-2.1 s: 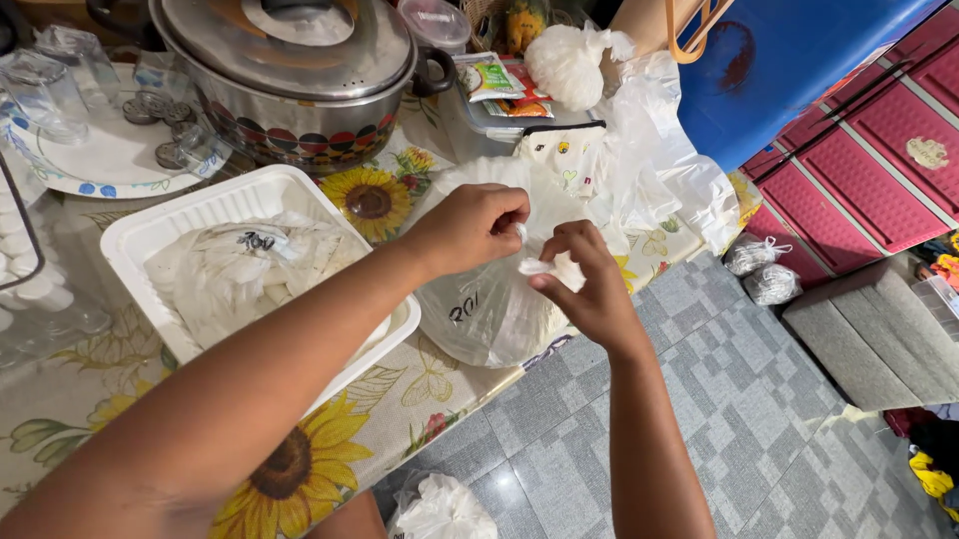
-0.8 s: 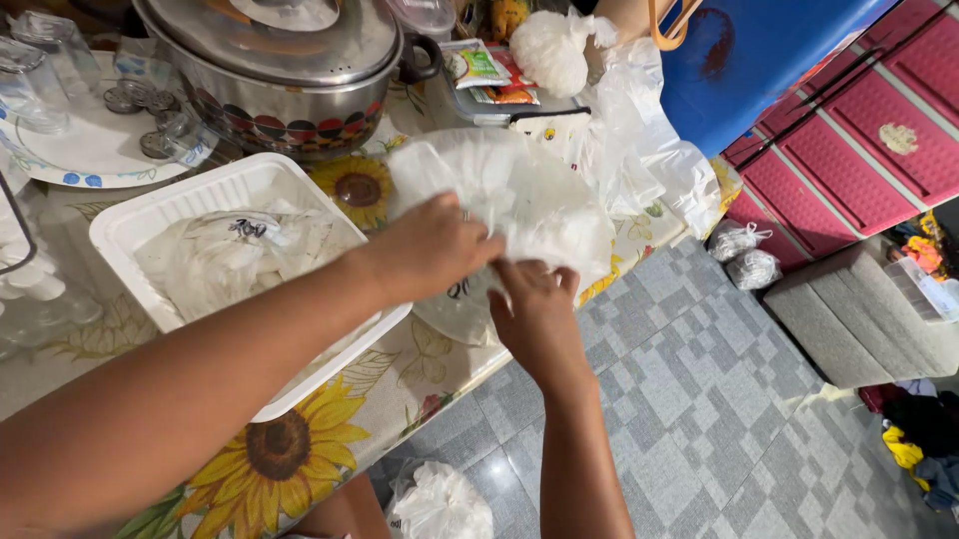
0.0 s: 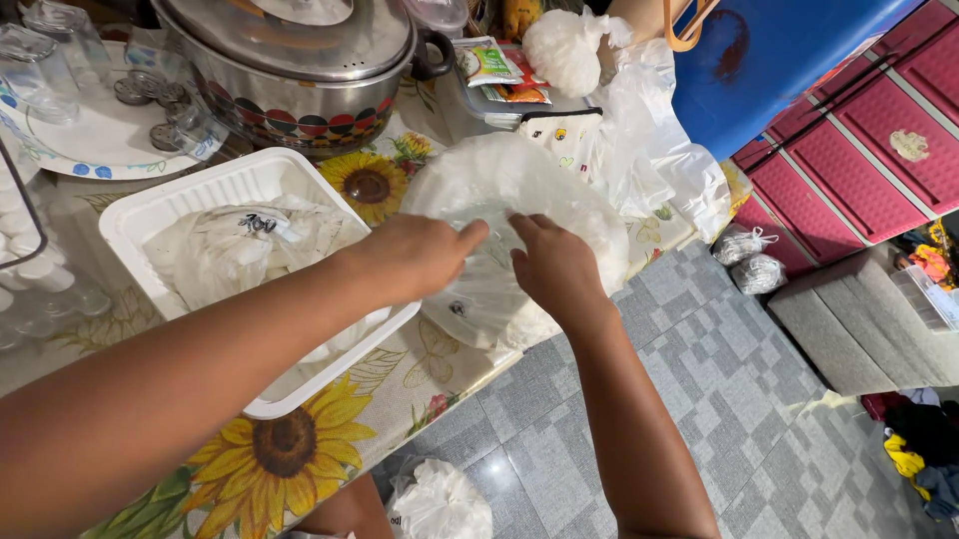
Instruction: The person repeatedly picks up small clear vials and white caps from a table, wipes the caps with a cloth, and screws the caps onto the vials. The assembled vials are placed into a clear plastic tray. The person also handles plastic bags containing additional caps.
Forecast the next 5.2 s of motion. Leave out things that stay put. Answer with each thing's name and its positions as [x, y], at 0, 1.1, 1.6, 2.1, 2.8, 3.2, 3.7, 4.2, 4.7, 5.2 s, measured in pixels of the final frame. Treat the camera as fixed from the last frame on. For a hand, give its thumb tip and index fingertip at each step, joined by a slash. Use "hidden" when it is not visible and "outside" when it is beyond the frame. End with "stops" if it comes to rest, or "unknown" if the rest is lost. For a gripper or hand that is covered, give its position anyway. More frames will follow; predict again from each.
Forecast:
translucent plastic bag of vials: [512, 237] [516, 221] [402, 206] [402, 206] [402, 206] [402, 206] [402, 206] [519, 208] [505, 209] [491, 209]
bunch of clear vials: hidden [383, 171] outside outside outside outside hidden hidden hidden hidden
bunch of clear vials: hidden [477, 208] [490, 150] outside outside outside hidden hidden hidden hidden
left hand: [455, 264]/[461, 246] [401, 207]/[396, 173] outside outside outside outside outside [469, 217]/[472, 215] [468, 218]/[477, 198] [402, 162]/[394, 127]
right hand: [520, 256]/[512, 218] [476, 219]/[495, 212] [482, 185]/[508, 155] outside outside outside [443, 190]/[445, 146] [540, 241]/[539, 221] [494, 251]/[492, 207] [501, 219]/[498, 185]

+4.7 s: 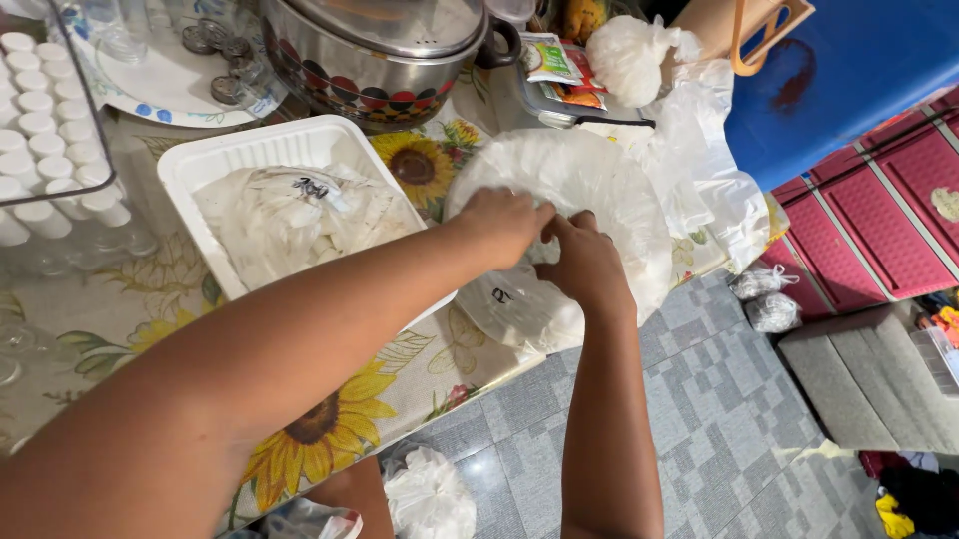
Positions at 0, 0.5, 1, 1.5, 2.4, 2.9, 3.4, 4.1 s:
translucent plastic bag of vials: [557, 237] [552, 241] [464, 253] stops
bunch of clear vials: hidden [571, 238] [422, 205] outside [11, 296] outside [128, 319] outside
left hand: [521, 240]/[533, 221] [505, 198]/[508, 164] outside outside outside outside outside outside
right hand: [539, 277]/[546, 232] [562, 254]/[565, 219] [391, 226]/[399, 168] outside outside/[36, 261] outside [95, 365]/[123, 309] outside

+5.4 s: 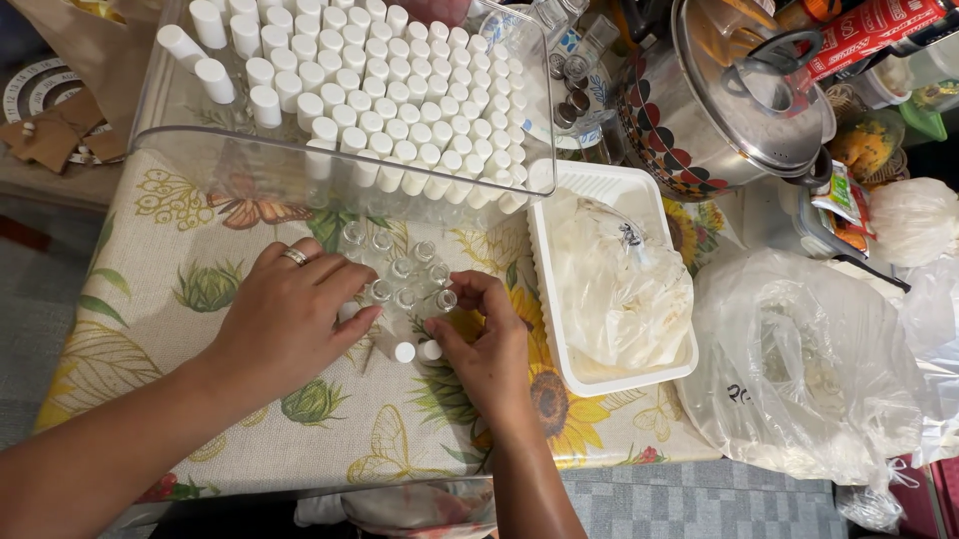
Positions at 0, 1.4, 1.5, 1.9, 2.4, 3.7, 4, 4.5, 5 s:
white and pink cloth: [412, 509] [412, 509] [412, 509] [412, 509] [412, 509] [412, 509] [412, 509] [387, 490] [460, 476]
small clear vial: hidden hidden hidden hidden hidden [332, 207] [340, 217] [363, 212] [443, 347]
white-capped clear vial: [178, 43] outside outside outside outside outside outside outside hidden
white-capped clear vial: [265, 106] [265, 106] [265, 106] [265, 106] [264, 87] [263, 88] [263, 88] [263, 88] hidden
left hand: [371, 313]/[363, 281] [196, 25]/outside [187, 42]/[205, 14] [214, 112]/[257, 108] [244, 100]/[254, 70] [337, 230]/[306, 190] [345, 235]/[349, 202] [360, 225]/[373, 199] [430, 374]/[456, 356]
right hand: [429, 324]/[456, 279] [483, 300]/[495, 278] [488, 299]/[499, 277] [487, 297]/[499, 275] [487, 296]/[501, 274] [441, 342]/[456, 322] [441, 348]/[456, 320] [447, 518]/[451, 494] [529, 466]/[544, 440]

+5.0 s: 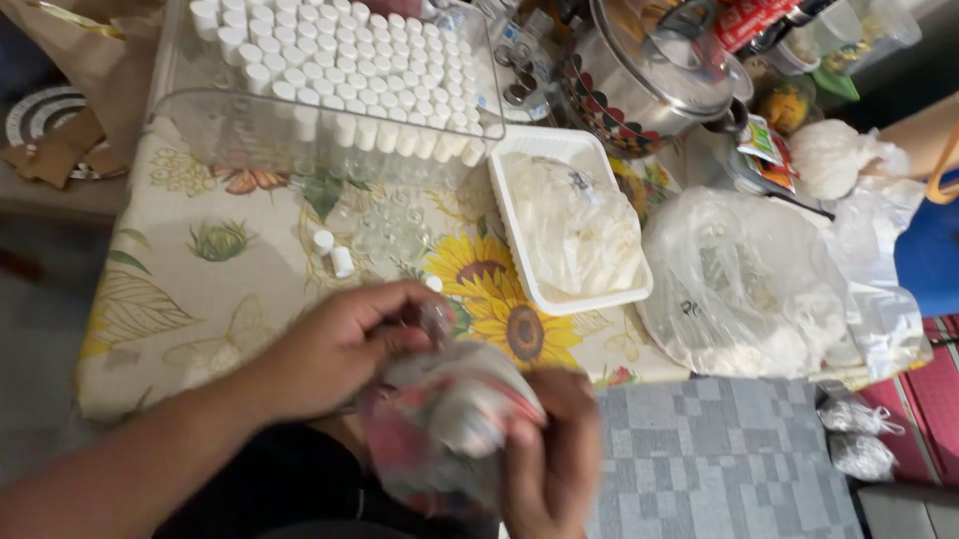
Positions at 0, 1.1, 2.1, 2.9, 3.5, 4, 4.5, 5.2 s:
white and pink cloth: [450, 422] [415, 476] stops
white cap: [433, 284] hidden [463, 249] [472, 244] [396, 171] hidden hidden hidden
white cap: [322, 240] [322, 240] [322, 240] [322, 240] [322, 240] [322, 240] [322, 240] [346, 258]
small clear vial: [432, 319] [403, 237] [415, 255] [415, 246] [362, 185] hidden hidden hidden
left hand: [420, 344]/[443, 327] [408, 255]/[437, 190] [417, 268]/[437, 242] [415, 260]/[433, 228] [368, 225]/[342, 160] [180, 99]/[167, 63] [156, 117]/[142, 89] [361, 287]/[365, 257]
right hand: [514, 420]/[526, 396] [438, 317]/[448, 283] [487, 258]/[486, 252] [510, 240]/[485, 256] [405, 182]/[410, 160] [253, 111]/[210, 90] [240, 91]/[205, 47] [449, 337]/[457, 307]

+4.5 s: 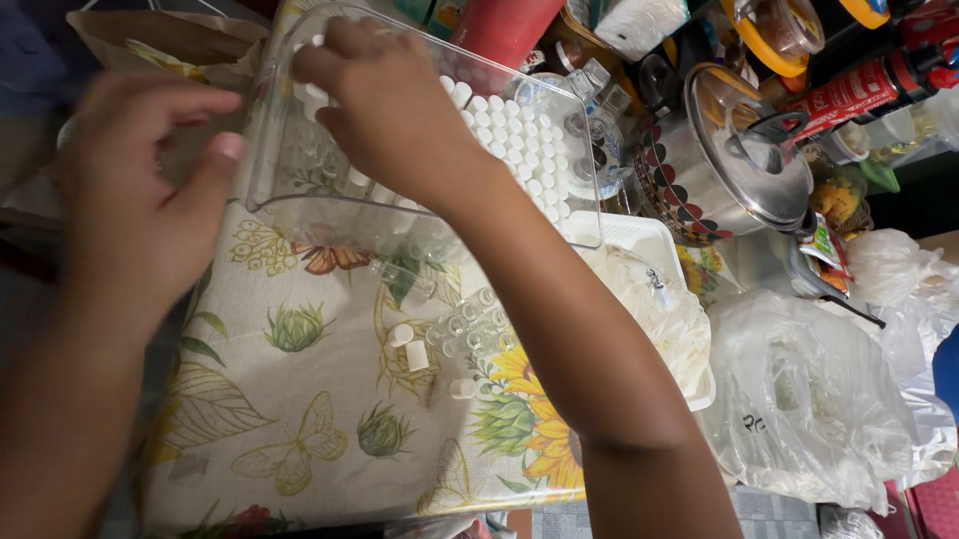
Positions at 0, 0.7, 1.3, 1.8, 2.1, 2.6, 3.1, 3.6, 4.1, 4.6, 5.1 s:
white cap: [400, 335] [426, 316] [560, 335] [561, 342] [526, 361] [513, 353] [515, 362] [453, 126] hidden hidden hidden
white cap: [417, 355] [417, 355] [417, 355] [417, 355] [417, 355] [417, 355] [417, 355] [417, 355] [417, 355] [417, 355] [510, 353]
small clear vial: hidden hidden [455, 305] [432, 362] [453, 362] [455, 356] [438, 358] [393, 154] hidden hidden hidden
left hand: [236, 143]/[226, 113] [424, 337]/[430, 303] [457, 337]/[452, 286] [469, 379]/[467, 333] [479, 384]/[476, 346] [476, 377]/[470, 340] [471, 378]/[464, 338] [299, 122]/[283, 65] [312, 109]/[321, 80] [279, 91]/[283, 81] [461, 317]/[474, 285]
right hand: [320, 118]/[295, 72] [513, 398]/[525, 368] [538, 348]/[562, 316] [560, 351]/[563, 317] [521, 376]/[523, 357] [522, 342]/[520, 334] [508, 369]/[516, 332] [436, 146]/[433, 102] [363, 143]/[315, 121] [460, 255]/[447, 243] [419, 400]/[419, 371]

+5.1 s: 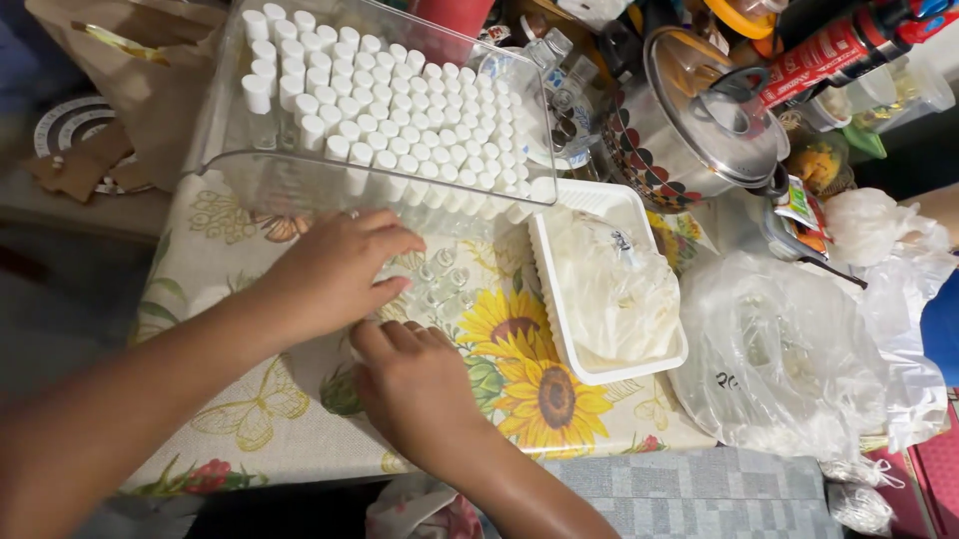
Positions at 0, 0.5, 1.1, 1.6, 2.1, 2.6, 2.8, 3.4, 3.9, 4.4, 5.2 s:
white cap: [446, 318] [501, 295] [475, 329] [477, 340] [481, 334] [467, 312] [438, 256] [343, 153] [293, 98] stops
white cap: [423, 352] [423, 352] [423, 352] [423, 352] [423, 352] [423, 352] [423, 352] [423, 352] [423, 352] [471, 344] [538, 284]
small clear vial: hidden [381, 278] [416, 333] [420, 347] [418, 334] [416, 317] [397, 260] hidden hidden hidden hidden
small clear vial: hidden hidden hidden hidden hidden hidden hidden hidden hidden [397, 259] [442, 281]
left hand: [407, 286]/[418, 255] [403, 297]/[408, 269] [425, 355]/[425, 323] [427, 368]/[420, 340] [425, 358]/[426, 321] [417, 346]/[421, 295] [392, 285]/[372, 233] [195, 140]/[119, 84] [389, 273]/[398, 240] [373, 251]/[379, 234] [446, 295]/[463, 270]
right hand: [371, 369]/[369, 340] [506, 312]/[510, 282] [474, 339]/[484, 315] [485, 337]/[486, 330] [514, 317]/[485, 328] [466, 317]/[474, 302] [428, 255]/[454, 267] [292, 127]/[299, 99] [468, 270]/[468, 262] [462, 363]/[469, 341] [513, 302]/[523, 279]

